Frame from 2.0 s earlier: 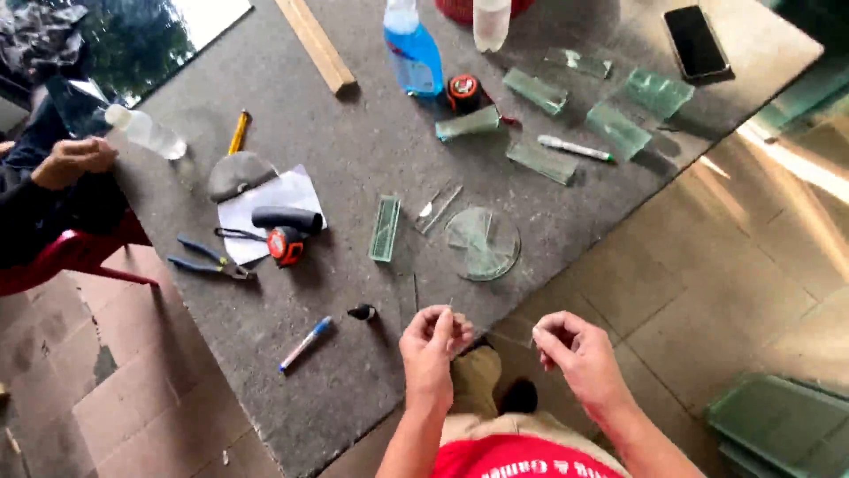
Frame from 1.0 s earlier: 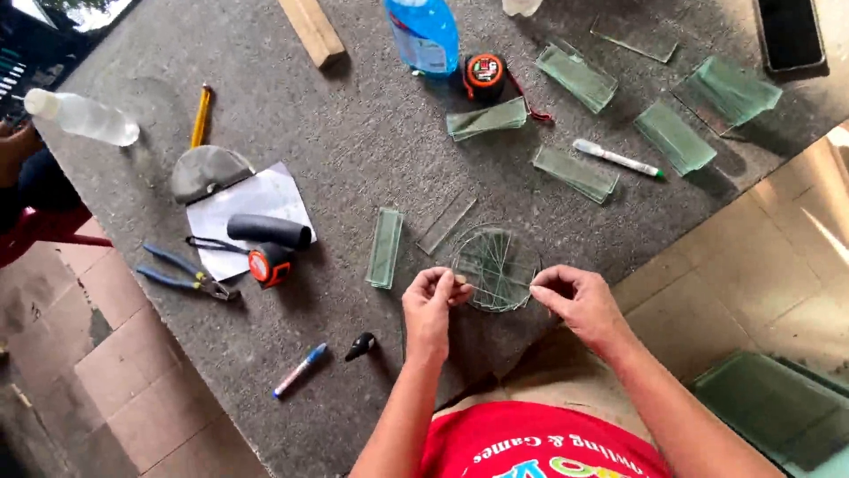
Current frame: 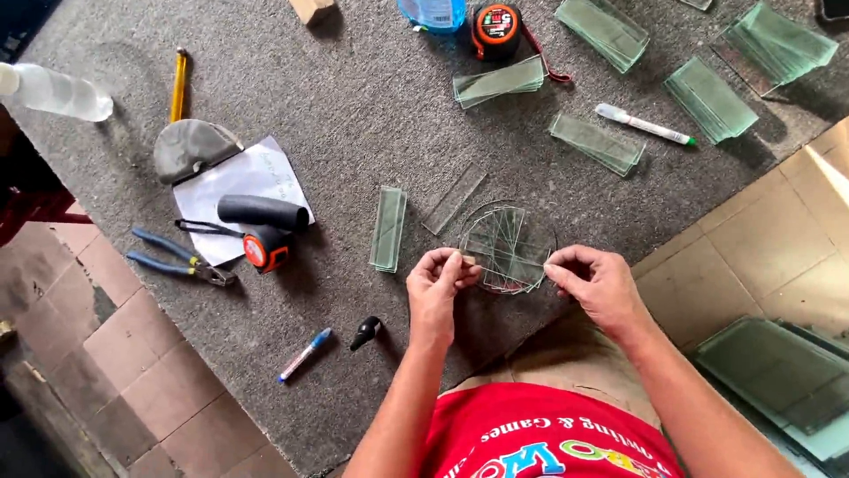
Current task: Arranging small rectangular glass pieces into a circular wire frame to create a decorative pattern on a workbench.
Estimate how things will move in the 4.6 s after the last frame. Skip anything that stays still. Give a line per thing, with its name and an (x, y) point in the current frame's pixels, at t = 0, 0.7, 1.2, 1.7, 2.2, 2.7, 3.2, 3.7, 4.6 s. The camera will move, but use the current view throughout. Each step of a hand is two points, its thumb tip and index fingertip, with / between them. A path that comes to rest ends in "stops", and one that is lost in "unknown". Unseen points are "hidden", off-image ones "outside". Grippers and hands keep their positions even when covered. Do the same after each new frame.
clear rectangular glass strip: (505, 266) (516, 281) (589, 235) (575, 236) (571, 234) (571, 235) (551, 204) (549, 241) (504, 261)
left hand: (456, 254)/(459, 253) (472, 265)/(474, 264) (452, 256)/(456, 247) (436, 240)/(461, 238) (435, 235)/(462, 231) (491, 294)/(480, 272) (504, 302)/(486, 276) (477, 285)/(467, 268) (459, 249)/(460, 243)
right hand: (547, 269)/(547, 266) (555, 277)/(551, 278) (622, 252)/(616, 254) (610, 251)/(602, 253) (604, 250)/(597, 252) (606, 250)/(599, 251) (585, 224)/(578, 227) (583, 257)/(577, 254) (547, 260)/(545, 274)

